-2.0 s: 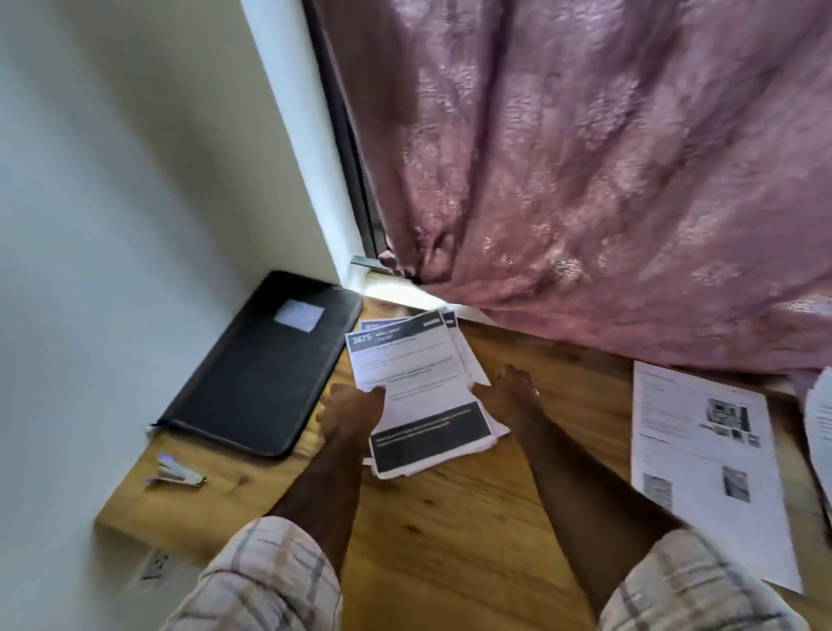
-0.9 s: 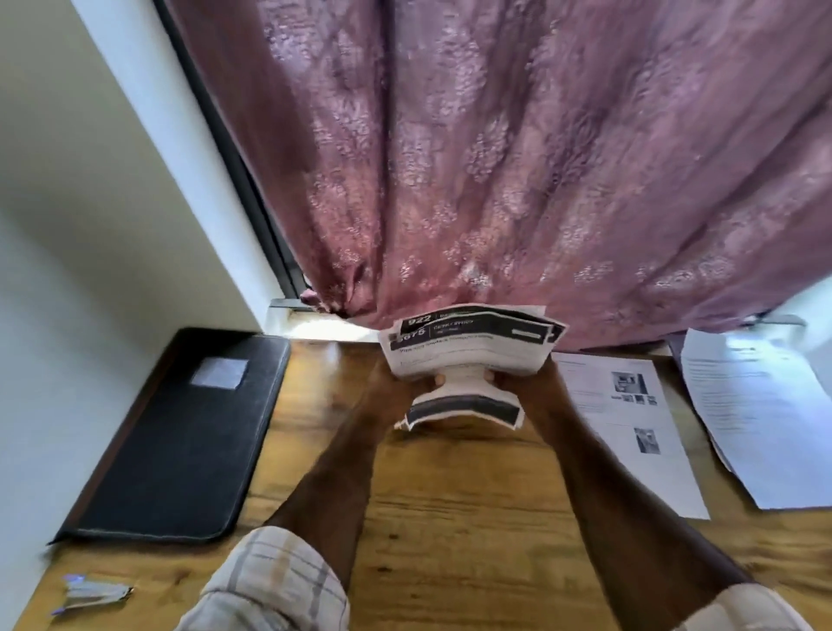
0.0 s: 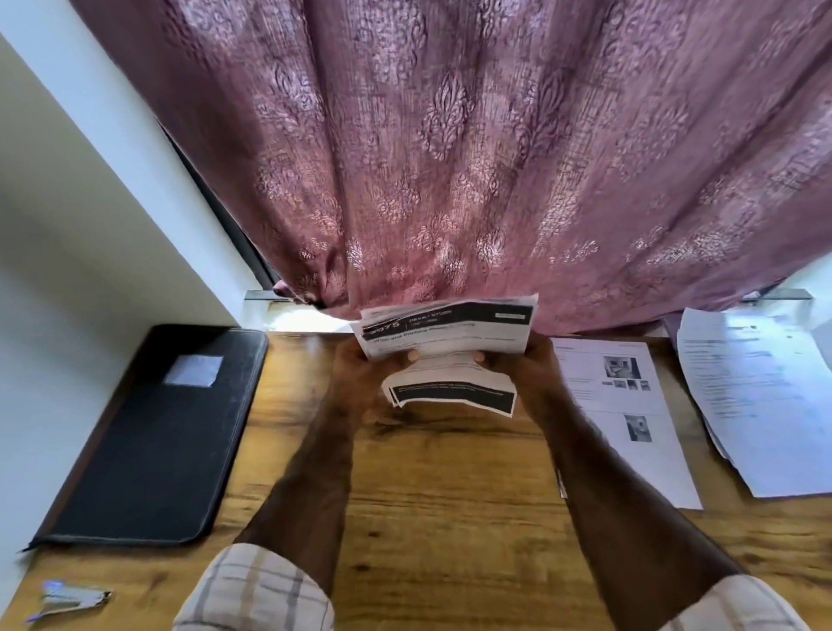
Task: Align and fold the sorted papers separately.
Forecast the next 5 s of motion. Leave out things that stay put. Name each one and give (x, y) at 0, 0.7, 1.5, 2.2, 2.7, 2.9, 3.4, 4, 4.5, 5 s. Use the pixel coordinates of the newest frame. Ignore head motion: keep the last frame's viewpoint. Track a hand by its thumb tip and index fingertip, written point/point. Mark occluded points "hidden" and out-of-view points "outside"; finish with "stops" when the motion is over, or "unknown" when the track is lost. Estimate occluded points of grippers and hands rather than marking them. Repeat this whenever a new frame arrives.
stack of papers with black header and footer bands: (447, 356) (453, 358) (458, 386) (449, 441) (447, 472) (441, 445) (442, 399) stops
left hand: (412, 360)/(403, 335) (432, 371)/(419, 338) (426, 406)/(414, 380) (426, 486)/(422, 458) (407, 513)/(417, 476) (411, 491)/(412, 461) (420, 425)/(403, 404) (468, 415)/(440, 395) (683, 424)/(653, 416) (743, 380)/(700, 386)
right hand: (475, 356)/(485, 329) (480, 365)/(490, 330) (477, 408)/(487, 378) (490, 459)/(494, 449) (507, 381)/(509, 381) (517, 356)/(511, 371) (484, 440)/(495, 424) (572, 432)/(584, 425) (810, 447)/(813, 444) (816, 404)/outside

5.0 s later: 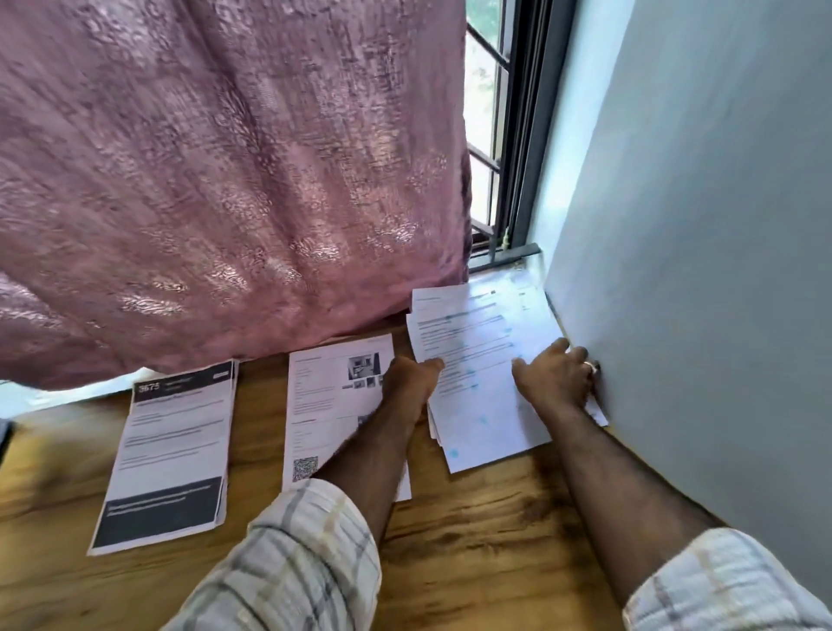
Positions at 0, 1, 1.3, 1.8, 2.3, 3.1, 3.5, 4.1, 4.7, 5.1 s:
stack of white text papers with blue marks: (491, 370) (484, 386) (490, 372) (499, 362) (498, 356) (494, 358) (499, 346) (502, 359) (506, 385) (493, 352)
left hand: (445, 358)/(427, 369) (455, 383)/(437, 375) (460, 405)/(460, 373) (463, 385)/(453, 353) (472, 373)/(457, 348) (461, 378)/(454, 346) (463, 325)/(460, 300) (426, 280)/(422, 324) (450, 285)/(457, 319) (470, 369)/(450, 357)
right hand: (519, 363)/(563, 356) (514, 383)/(519, 367) (527, 394)/(530, 369) (530, 382)/(538, 346) (522, 382)/(528, 354) (526, 388)/(528, 355) (533, 348)/(540, 316) (595, 269)/(581, 311) (591, 284)/(573, 318) (512, 367)/(526, 363)

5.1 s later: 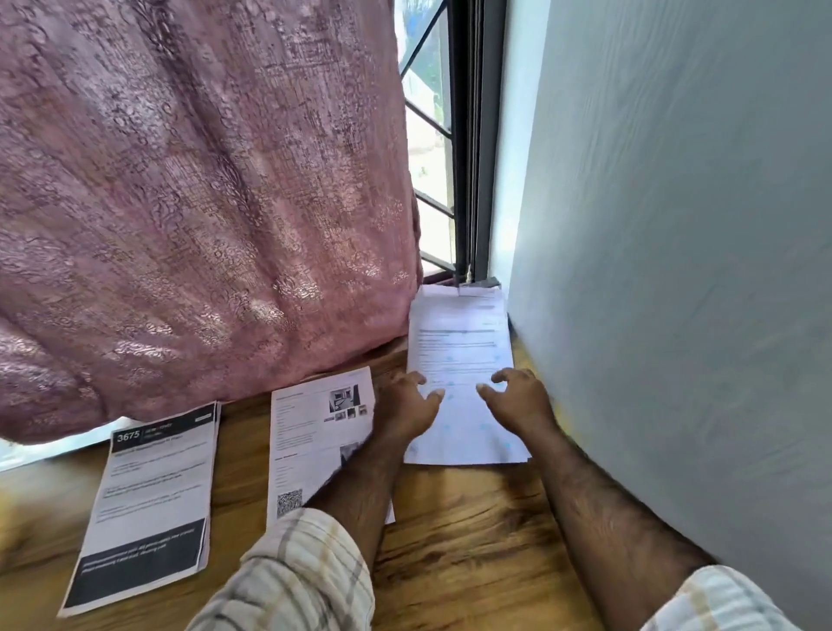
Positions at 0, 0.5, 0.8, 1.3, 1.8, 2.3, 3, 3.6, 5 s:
stack of white text papers with blue marks: (462, 373) (464, 385) (463, 393) (461, 355) (468, 393) (469, 394) (465, 396) (477, 424) (446, 434)
left hand: (442, 391)/(424, 382) (430, 388)/(413, 391) (434, 398)/(429, 391) (437, 382)/(426, 356) (449, 412)/(439, 385) (444, 407)/(434, 384) (443, 420)/(426, 400) (447, 447)/(422, 425) (70, 567)/(61, 566)
right hand: (479, 385)/(493, 382) (491, 374)/(520, 381) (480, 381)/(498, 391) (487, 370)/(494, 353) (490, 408)/(493, 389) (492, 408)/(492, 383) (490, 405)/(496, 397) (504, 424)/(525, 406) (169, 536)/(186, 539)

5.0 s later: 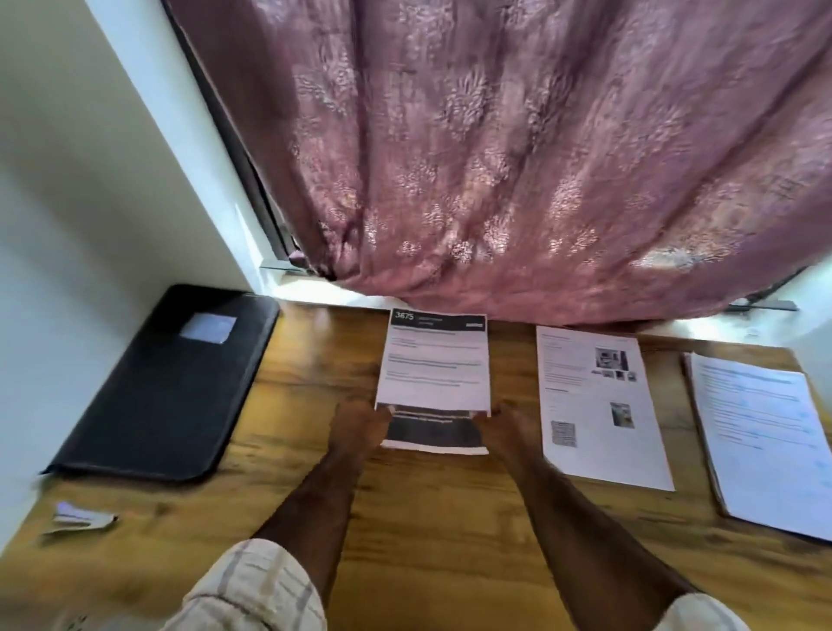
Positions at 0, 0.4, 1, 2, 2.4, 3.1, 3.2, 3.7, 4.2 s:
stack of papers with black header and footer bands: (435, 380) (442, 421) (453, 481) (443, 485) (447, 500) (446, 504) (447, 505) (441, 508) (442, 533)
left hand: (392, 404)/(373, 400) (395, 409)/(376, 417) (397, 469)/(379, 465) (439, 429)/(429, 391) (418, 437)/(424, 430) (396, 451)/(410, 438) (395, 451)/(407, 437) (413, 448)/(411, 422) (425, 463)/(425, 449)
right hand: (470, 415)/(478, 424) (481, 451)/(507, 460) (492, 463)/(510, 458) (478, 449)/(480, 441) (493, 407)/(490, 416) (468, 437)/(483, 407) (464, 438)/(488, 406) (474, 433)/(499, 404) (492, 423)/(485, 423)

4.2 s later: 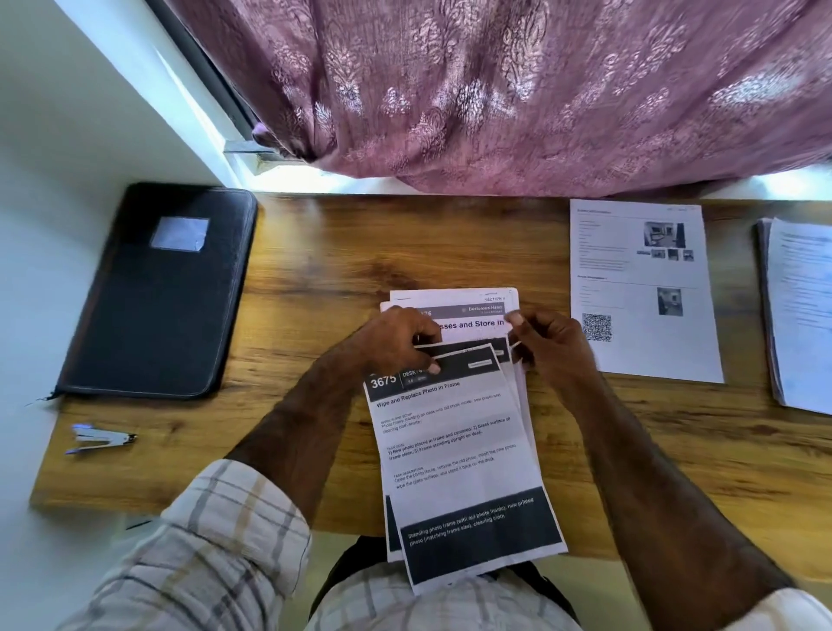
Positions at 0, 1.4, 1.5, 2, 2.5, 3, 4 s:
stack of papers with black header and footer bands: (458, 442) (452, 442) (449, 443) (451, 442) (451, 419) (446, 446) (462, 311)
left hand: (438, 369)/(438, 354) (433, 358)/(438, 324) (431, 362)/(437, 342) (433, 359)/(433, 343) (432, 325)/(434, 292) (436, 348)/(431, 326) (365, 310)/(374, 291)
right hand: (514, 322)/(507, 323) (522, 322)/(503, 331) (510, 327)/(513, 327) (493, 332)/(501, 326) (515, 319)/(520, 334) (498, 335)/(501, 352) (569, 306)/(545, 275)

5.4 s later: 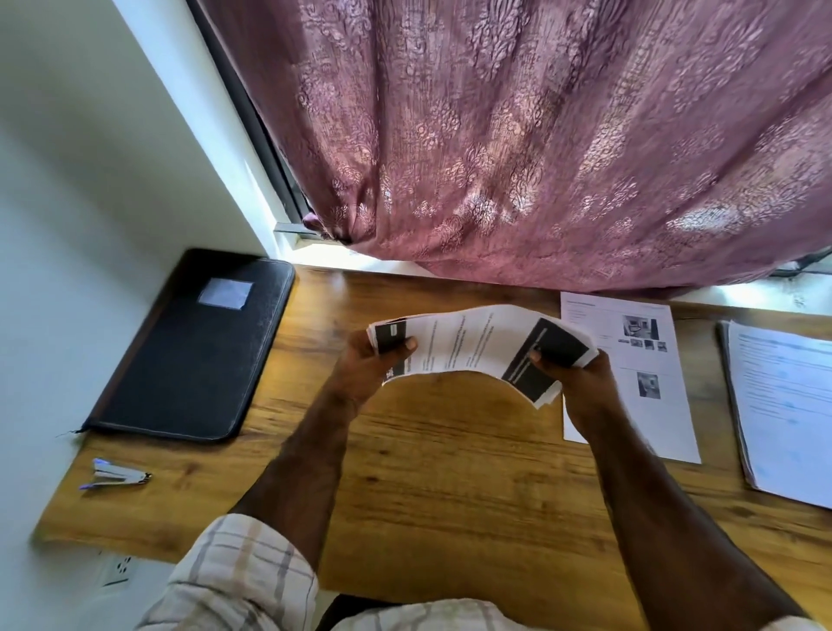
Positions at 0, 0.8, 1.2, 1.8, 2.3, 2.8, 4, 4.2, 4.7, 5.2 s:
stack of papers with black header and footer bands: (474, 342) (477, 339) (475, 339) (480, 351) (481, 344) (461, 364) (470, 388) (482, 360) (488, 345) (454, 342)
left hand: (409, 346)/(414, 330) (428, 353)/(416, 337) (416, 341)/(416, 329) (400, 310)/(407, 340) (392, 286)/(399, 329) (421, 229)/(402, 266) (445, 371)/(444, 356) (452, 352)/(455, 337) (452, 353)/(445, 324) (426, 355)/(425, 339)
right hand: (534, 360)/(540, 332) (526, 371)/(539, 335) (539, 347)/(542, 327) (576, 313)/(560, 334) (582, 305)/(568, 319) (507, 340)/(510, 306) (517, 403)/(506, 378) (509, 371)/(516, 334) (507, 368)/(522, 329) (489, 342)/(491, 328)

